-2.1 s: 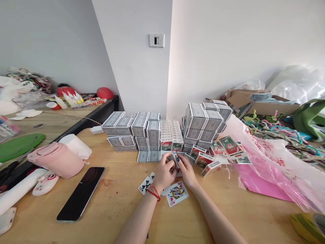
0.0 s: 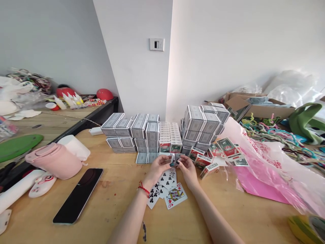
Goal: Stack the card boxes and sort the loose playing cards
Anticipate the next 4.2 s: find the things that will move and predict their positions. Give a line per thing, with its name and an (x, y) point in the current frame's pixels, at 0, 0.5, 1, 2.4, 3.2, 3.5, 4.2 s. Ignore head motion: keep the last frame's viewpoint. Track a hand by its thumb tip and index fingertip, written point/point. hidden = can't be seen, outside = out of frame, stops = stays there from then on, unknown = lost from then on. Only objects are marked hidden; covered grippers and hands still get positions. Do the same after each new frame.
left hand: (173, 166)/(170, 161) (175, 172)/(174, 169) (171, 169)/(173, 169) (172, 169)/(174, 172) (171, 172)/(174, 174) (172, 172)/(175, 173) (170, 173)/(177, 163)
right hand: (178, 162)/(181, 156) (179, 165)/(178, 154) (178, 163)/(172, 164) (178, 164)/(173, 169) (177, 167)/(174, 173) (178, 166)/(174, 164) (179, 166)/(174, 162)

